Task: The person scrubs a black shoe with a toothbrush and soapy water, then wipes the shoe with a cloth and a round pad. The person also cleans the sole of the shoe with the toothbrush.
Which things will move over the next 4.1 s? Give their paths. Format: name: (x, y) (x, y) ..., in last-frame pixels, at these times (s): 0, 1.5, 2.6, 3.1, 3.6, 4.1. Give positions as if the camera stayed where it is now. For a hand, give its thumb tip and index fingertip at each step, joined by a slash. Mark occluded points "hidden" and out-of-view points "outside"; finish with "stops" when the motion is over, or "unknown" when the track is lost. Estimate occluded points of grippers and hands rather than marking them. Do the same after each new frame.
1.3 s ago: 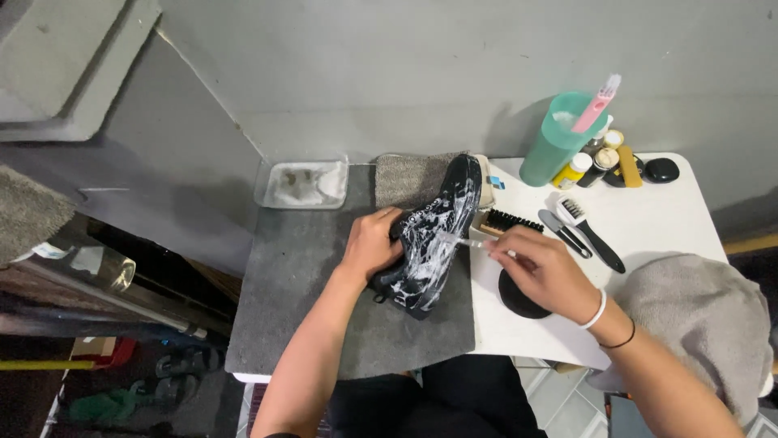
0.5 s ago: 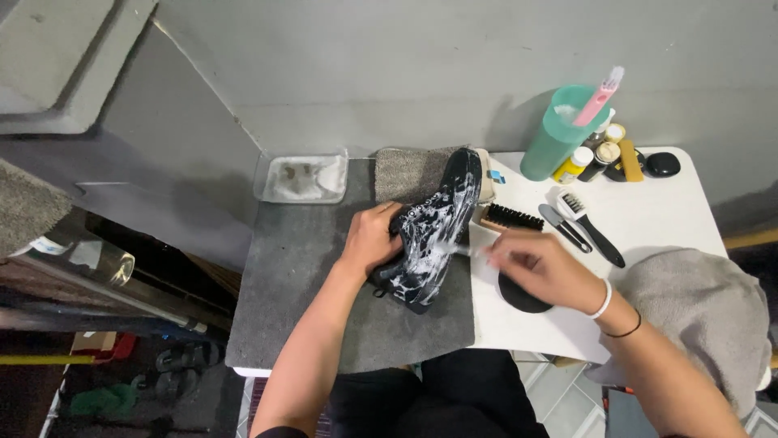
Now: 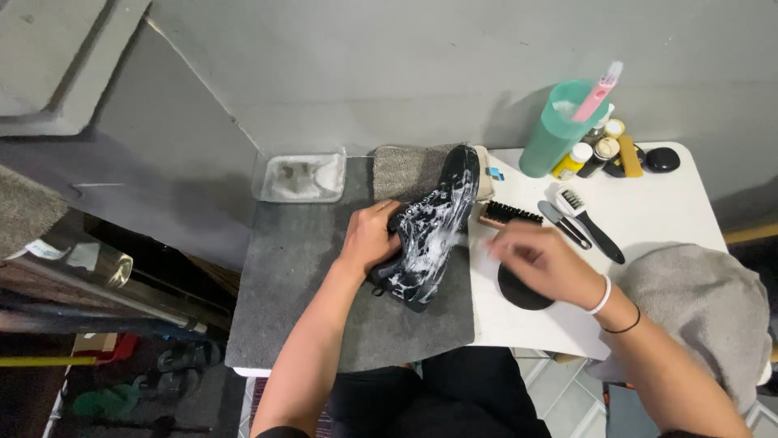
clear toothbrush: (478, 242) (474, 233) (459, 254) (467, 240) (460, 243) (473, 218)
right hand: (495, 253)/(493, 259) (496, 247)/(491, 251) (480, 262)/(476, 267) (483, 252)/(480, 260) (475, 252)/(473, 259) (491, 239)/(497, 247)

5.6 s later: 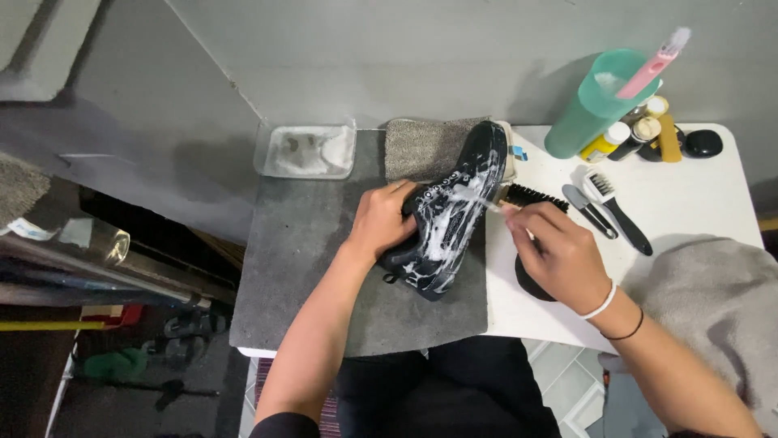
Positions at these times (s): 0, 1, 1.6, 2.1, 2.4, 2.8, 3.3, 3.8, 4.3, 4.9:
clear toothbrush: (490, 204) (473, 232) (479, 219) (476, 228) (480, 218) (497, 197) (495, 203) (506, 196) (474, 235) (516, 202)
right hand: (516, 225)/(511, 230) (498, 244)/(492, 251) (504, 239)/(499, 246) (498, 244)/(494, 250) (500, 238)/(494, 242) (520, 219)/(514, 224) (515, 223)/(510, 228) (525, 211)/(517, 218) (490, 253)/(484, 260) (531, 224)/(526, 218)

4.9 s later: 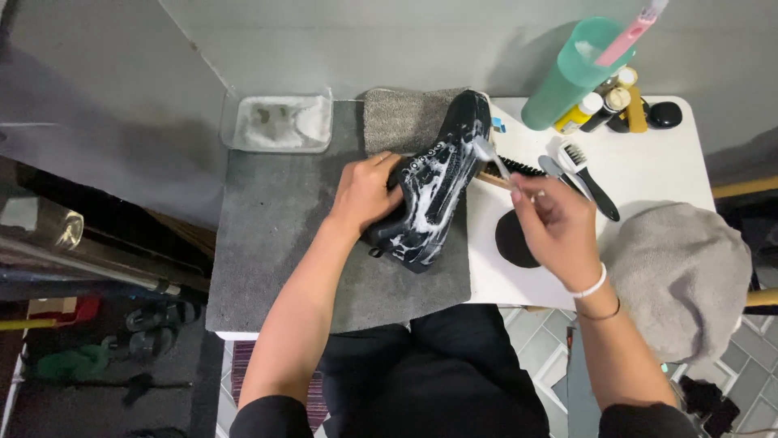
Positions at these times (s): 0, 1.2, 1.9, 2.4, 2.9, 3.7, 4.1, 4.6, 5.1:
clear toothbrush: (502, 169) (479, 194) (445, 252) (482, 168) (441, 236) (461, 219) (446, 257) (385, 95) (348, 108)
right hand: (517, 190)/(513, 185) (495, 210)/(491, 215) (458, 266)/(454, 275) (491, 186)/(491, 189) (450, 251)/(449, 262) (471, 239)/(471, 246) (456, 274)/(454, 284) (412, 106)/(405, 98) (367, 106)/(361, 106)

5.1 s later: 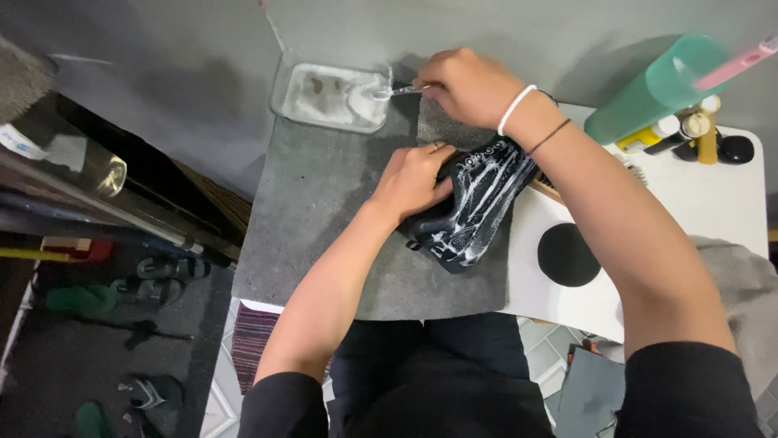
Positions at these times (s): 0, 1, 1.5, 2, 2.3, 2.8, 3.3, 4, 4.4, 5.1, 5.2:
black sneaker: (483, 195) (482, 196) (483, 194) (485, 194) (484, 194) (483, 197) (487, 188) (489, 192) (519, 194) (535, 193) (514, 190)
clear toothbrush: (408, 90) (406, 106) (405, 102) (414, 117) (428, 110) (400, 120) (536, 96) (585, 145) (615, 139) (634, 161) (635, 160)
left hand: (449, 177)/(453, 149) (447, 177)/(453, 147) (449, 178)/(453, 154) (450, 177)/(450, 157) (451, 178)/(453, 146) (450, 177)/(436, 172) (448, 175)/(453, 154) (443, 184)/(465, 156) (475, 181)/(490, 169) (473, 248)/(473, 243) (433, 221)/(457, 239)
right hand: (429, 91)/(422, 90) (425, 106)/(418, 109) (425, 104)/(408, 107) (433, 120)/(429, 125) (451, 108)/(443, 113) (412, 120)/(424, 128) (567, 111)/(551, 97) (618, 159)/(601, 147) (638, 156)/(626, 141) (665, 179)/(644, 166) (670, 177)/(647, 164)

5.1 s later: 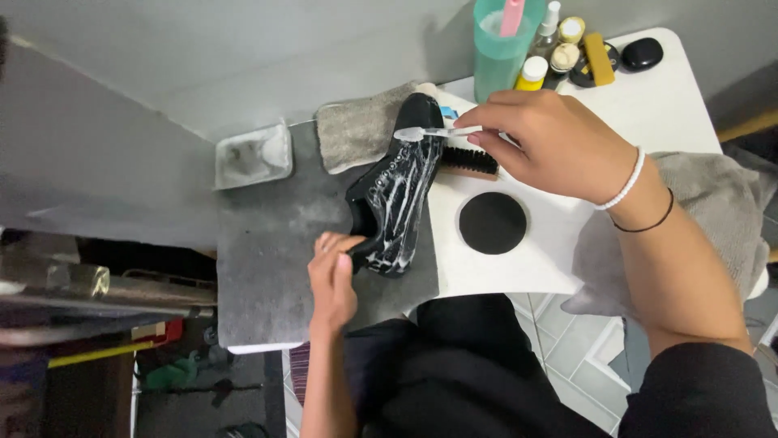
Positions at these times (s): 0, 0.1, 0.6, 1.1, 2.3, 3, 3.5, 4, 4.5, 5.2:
black sneaker: (399, 185) (389, 187) (360, 219) (348, 245) (351, 245) (347, 249) (347, 245) (339, 242) stops
clear toothbrush: (445, 131) (438, 134) (409, 199) (353, 298) (340, 287) (360, 250) (387, 242) (367, 277) (362, 291) (360, 298)
left hand: (344, 255)/(369, 245) (317, 241)/(360, 246) (249, 268)/(304, 279) (235, 315)/(308, 305) (259, 308)/(304, 314) (272, 306)/(309, 319) (257, 301)/(296, 309) (249, 296)/(290, 310) stops
right hand: (475, 138)/(460, 131) (472, 136)/(455, 131) (442, 206)/(425, 189) (376, 306)/(365, 303) (368, 288)/(363, 297) (388, 256)/(378, 259) (407, 249)/(400, 245) (388, 288)/(387, 291) (383, 299)/(386, 308) (382, 309)/(378, 317)

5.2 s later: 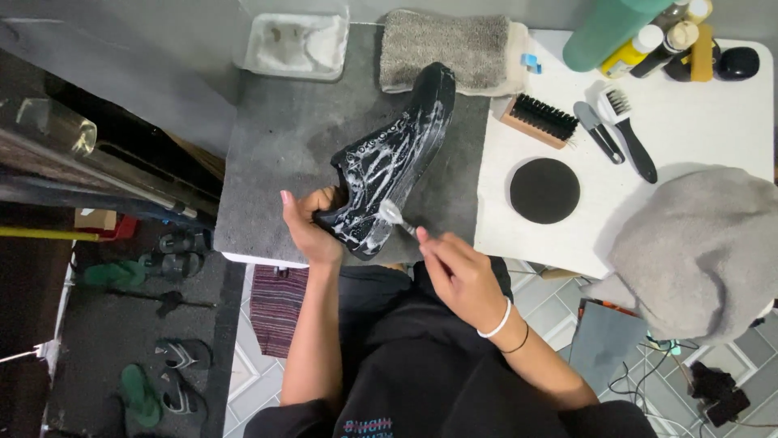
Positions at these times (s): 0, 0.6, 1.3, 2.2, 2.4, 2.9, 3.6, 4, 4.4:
clear toothbrush: (410, 229) (381, 23) (374, 35) stops
round black pad: (545, 190) (545, 190) (545, 190) (545, 190) (545, 190) (523, 148) (453, 85) (450, 121) (422, 180)
left hand: (278, 197)/(315, 224) (285, 199)/(316, 228) (286, 197)/(313, 227) (283, 198)/(317, 226) (284, 198)/(315, 226) (289, 192)/(316, 229) (304, 194)/(322, 228) (301, 193)/(325, 231) (295, 194)/(321, 229)
right hand: (423, 247)/(418, 254) (402, 35)/(390, 25) (400, 41)/(392, 46) (498, 54)/(493, 34) (584, 182)/(583, 162) (517, 156)/(533, 134) (491, 106)/(450, 76) (465, 147)/(445, 112) (432, 200)/(411, 173)

